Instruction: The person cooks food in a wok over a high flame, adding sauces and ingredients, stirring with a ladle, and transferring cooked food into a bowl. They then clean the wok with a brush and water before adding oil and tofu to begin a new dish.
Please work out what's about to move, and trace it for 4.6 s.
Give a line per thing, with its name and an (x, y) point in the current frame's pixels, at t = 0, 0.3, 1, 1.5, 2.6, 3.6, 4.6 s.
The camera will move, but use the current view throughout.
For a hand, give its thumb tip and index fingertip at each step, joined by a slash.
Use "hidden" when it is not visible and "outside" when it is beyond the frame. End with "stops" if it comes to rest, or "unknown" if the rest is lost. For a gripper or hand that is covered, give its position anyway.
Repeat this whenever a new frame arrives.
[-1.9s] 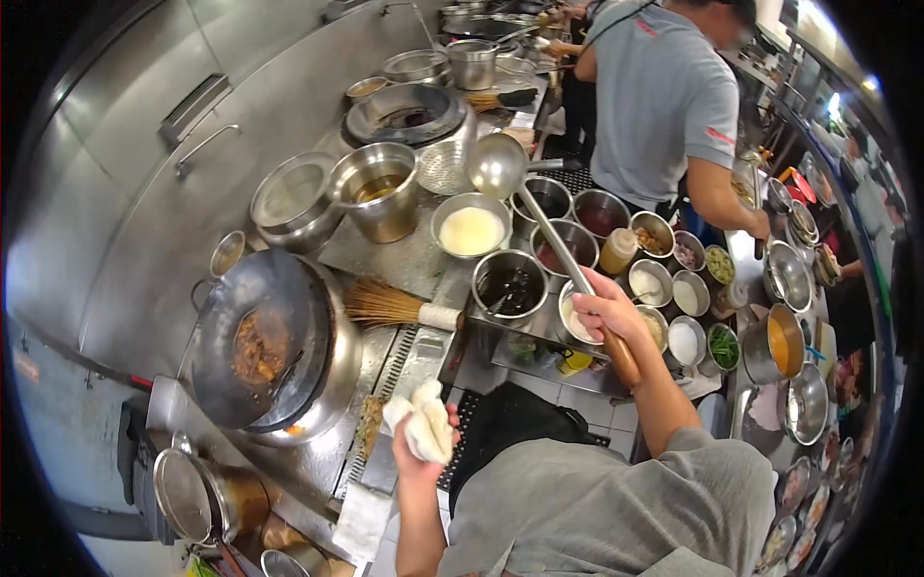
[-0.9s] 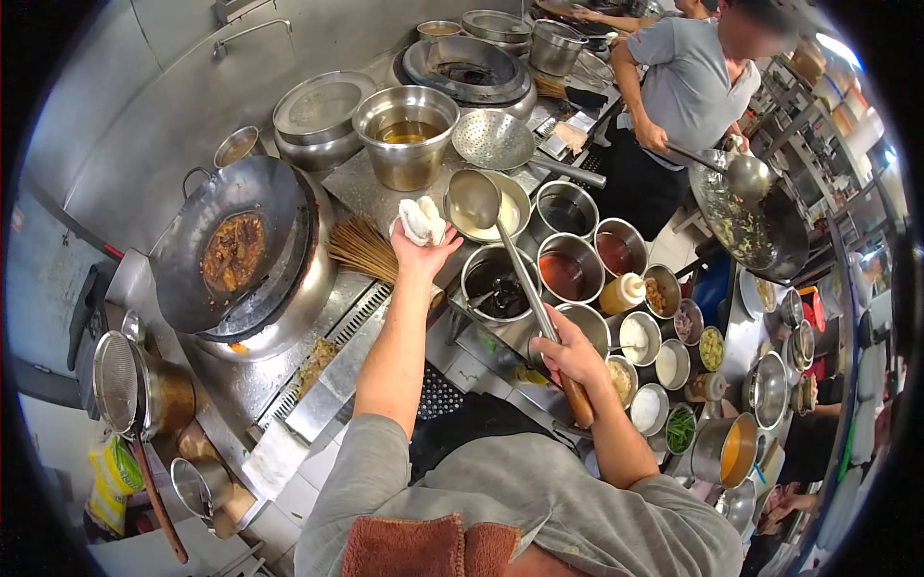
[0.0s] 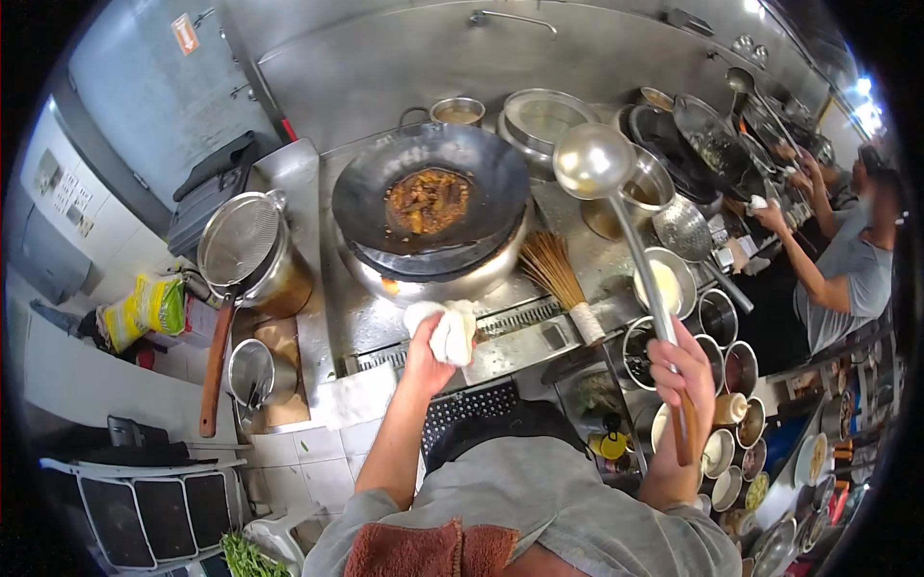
long steel ladle with wooden handle: (635, 252) (518, 211) (489, 227) (493, 217) (654, 204) (490, 281) (486, 221)
crumpled white cloth: (446, 329) (434, 259) (442, 261) (461, 308) (421, 258) (444, 272) (453, 277)
large black wok: (430, 192) (430, 192) (428, 204) (436, 218) (427, 195) (419, 206) (435, 194)
brown stir-fried food: (427, 201) (427, 201) (419, 220) (434, 206) (422, 201) (404, 218) (431, 205)
left hand: (432, 315)/(464, 311) (417, 240)/(440, 243) (429, 247)/(439, 242) (443, 291)/(455, 283) (407, 242)/(425, 242) (433, 258)/(445, 253) (440, 264)/(453, 260)
right hand: (667, 344)/(658, 309) (545, 304)/(550, 253) (555, 301)/(536, 247) (551, 295)/(543, 243) (645, 257)/(658, 247) (567, 352)/(541, 294) (537, 290)/(528, 244)

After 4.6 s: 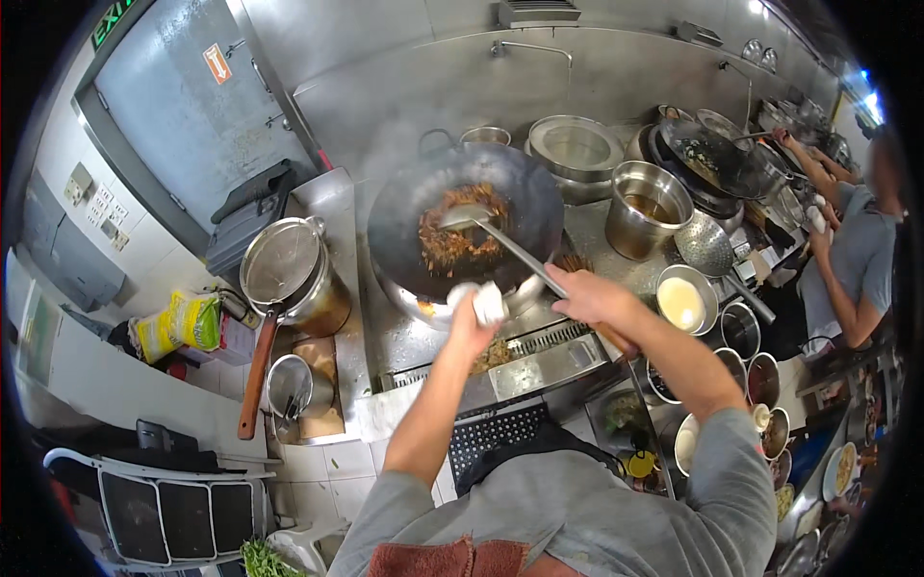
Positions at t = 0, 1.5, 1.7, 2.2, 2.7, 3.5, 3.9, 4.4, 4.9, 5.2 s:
long steel ladle with wooden handle: (513, 248) (492, 317) (485, 309) (489, 391) outside outside outside outside outside outside
crumpled white cloth: (484, 301) (462, 364) (466, 366) (408, 384) (429, 496) (425, 543) (419, 525) (395, 524) (395, 521) (400, 512)
large black wok: (465, 224) (456, 258) (450, 262) (468, 286) (561, 501) (549, 567) (541, 538) (513, 536) (509, 534) (516, 526)
brown stir-fried food: (462, 234) (446, 281) (442, 276) (466, 294) (588, 537) outside stops
left hand: (471, 289)/(483, 285) (458, 349)/(469, 344) (460, 351)/(472, 348) (408, 372)/(419, 379) (437, 494)/(437, 504) (433, 544)/(431, 550) (427, 524)/(431, 528) (402, 523)/(409, 529) (403, 519)/(410, 525) (410, 507)/(412, 517)
right hand: (561, 310)/(552, 268) (520, 332)/(502, 340) (541, 346)/(516, 347) (494, 474)/(487, 450) outside outside outside outside stops

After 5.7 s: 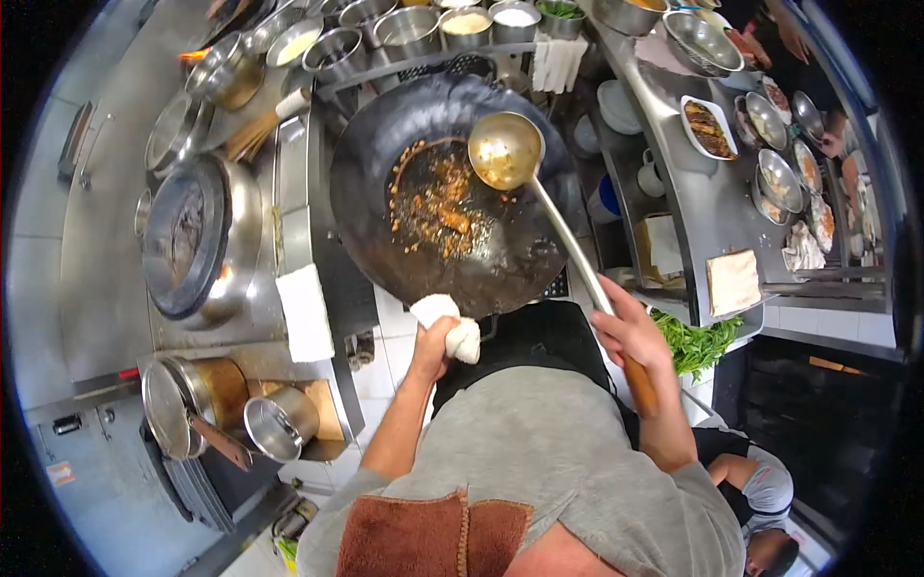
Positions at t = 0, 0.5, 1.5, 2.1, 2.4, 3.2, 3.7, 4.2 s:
long steel ladle with wooden handle: (560, 228) (567, 229) (529, 253) (528, 237) (525, 272) (571, 224) (519, 288) (748, 170)
crumpled white cloth: (450, 326) (478, 325) (481, 335) (478, 334) (460, 329) (467, 350) (472, 316) (436, 311)
large black wok: (453, 195) (435, 209) (443, 220) (447, 210) (457, 222) (457, 223) (474, 211) (478, 159)
left hand: (452, 319)/(456, 319) (478, 315)/(475, 311) (482, 327)/(477, 320) (479, 326)/(475, 319) (452, 313)/(462, 313) (465, 339)/(468, 334) (466, 304)/(471, 298) (423, 295)/(446, 289)
right hand: (595, 319)/(593, 280) (609, 298)/(598, 258) (579, 311)/(562, 276) (580, 301)/(564, 263) (597, 312)/(570, 298) (623, 288)/(605, 255) (598, 329)/(577, 329) (768, 266)/(758, 231)

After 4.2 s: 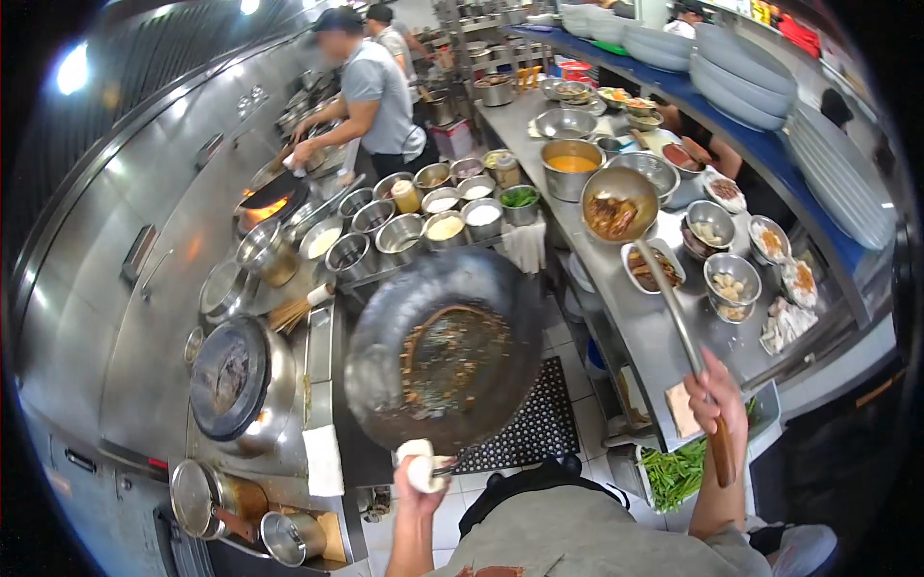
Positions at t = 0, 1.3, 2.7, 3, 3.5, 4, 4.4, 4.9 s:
long steel ladle with wooden handle: (667, 296) (664, 319) (464, 273) (227, 264) (194, 317) (220, 280) (217, 271) (229, 286)
crumpled white cloth: (420, 466) hidden (410, 358) (311, 393) (320, 466) (340, 455) (260, 364) (253, 343)
large black wok: (448, 351) hidden (225, 374) stops
left hand: (409, 454)/(429, 450) (265, 372)/(270, 366) (402, 353)/(424, 341) (301, 393)/(314, 374) (307, 468)/(320, 460) (340, 440)/(339, 455) (265, 364)/(243, 368) (263, 349)/(238, 351)
right hand: (705, 373)/(695, 344) (633, 393)/(664, 367) (514, 320)/(496, 314) (254, 263)/(245, 270) (214, 313)/(213, 308) (244, 291)/(240, 284) (218, 255)/(222, 260) (258, 255)/(254, 269)

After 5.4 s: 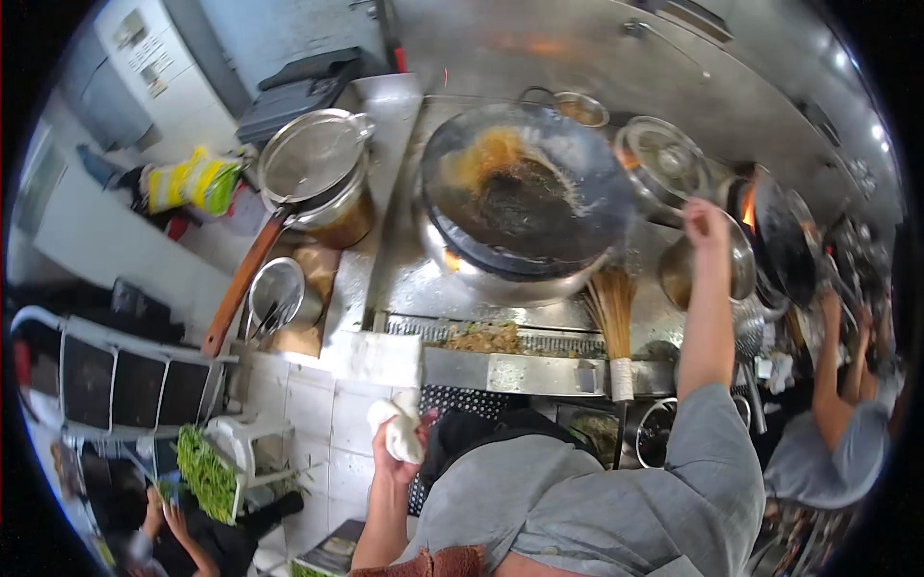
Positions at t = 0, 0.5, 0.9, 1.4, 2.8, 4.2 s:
long steel ladle with wooden handle: (679, 195) (697, 215) (603, 258) (468, 201) (485, 215) (423, 207)
crumpled white cloth: (399, 428) (439, 344) (536, 253) (428, 289) (446, 249) (396, 331)
bamboo wok brush: (614, 327) (614, 327) (614, 327) (613, 315) (551, 208) (638, 125)
left hand: (389, 416)/(414, 401) (424, 333)/(473, 327) (519, 233)/(572, 244) (420, 292)/(423, 288) (454, 238)/(471, 241) (403, 341)/(399, 322)
right hand: (692, 201)/(690, 201) (747, 242)/(715, 230) (600, 279)/(586, 279) (593, 370)/(615, 341) (590, 239)/(579, 222) (652, 194)/(661, 147)

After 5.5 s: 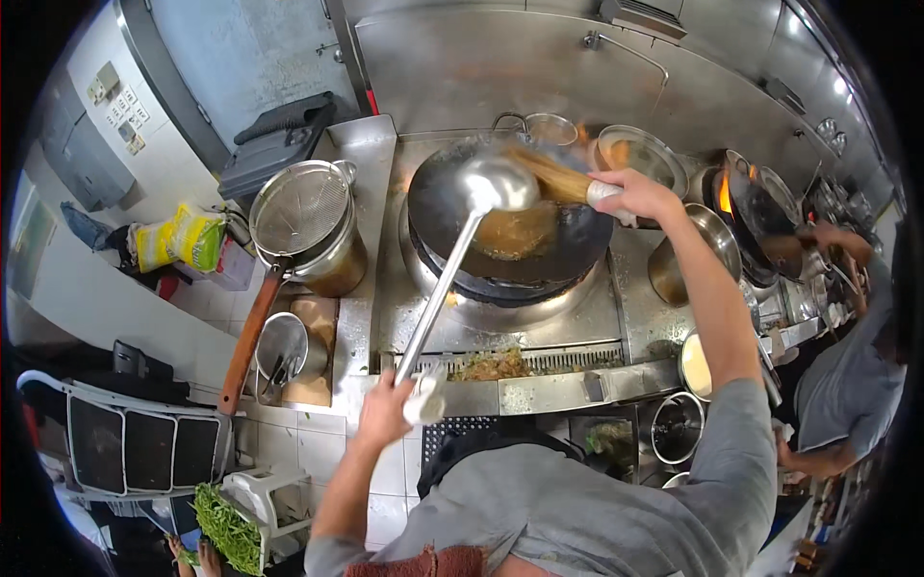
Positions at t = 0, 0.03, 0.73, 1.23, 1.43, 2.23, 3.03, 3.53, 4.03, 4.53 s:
long steel ladle with wooden handle: (450, 267) (444, 274) (398, 385) (388, 376) (391, 376) (390, 377) (390, 376) (388, 384) (388, 380) (391, 377)
crumpled white cloth: (424, 397) (420, 405) (416, 475) (386, 466) (362, 454) (349, 450) (361, 456) (356, 461) (371, 454) (372, 452)
bamboo wok brush: (563, 182) (564, 188) (500, 190) (487, 234) (533, 195) (558, 194) (536, 232) (551, 217) (563, 208) (554, 179)
left hand: (416, 412)/(416, 386) (410, 422)/(411, 397) (408, 494)/(400, 476) (404, 469)/(373, 443) (370, 454)/(364, 421) (334, 445)/(357, 416) (347, 454)/(355, 422) (346, 457)/(368, 440) (369, 452)/(386, 443) (369, 455)/(384, 446)
right hand: (606, 204)/(596, 169) (604, 210)/(593, 177) (528, 224)/(525, 196) (527, 268)/(516, 238) (570, 211)/(571, 204) (599, 218)/(594, 206) (589, 251)/(567, 224) (593, 229)/(572, 210) (605, 227)/(589, 209) (583, 210)/(571, 183)

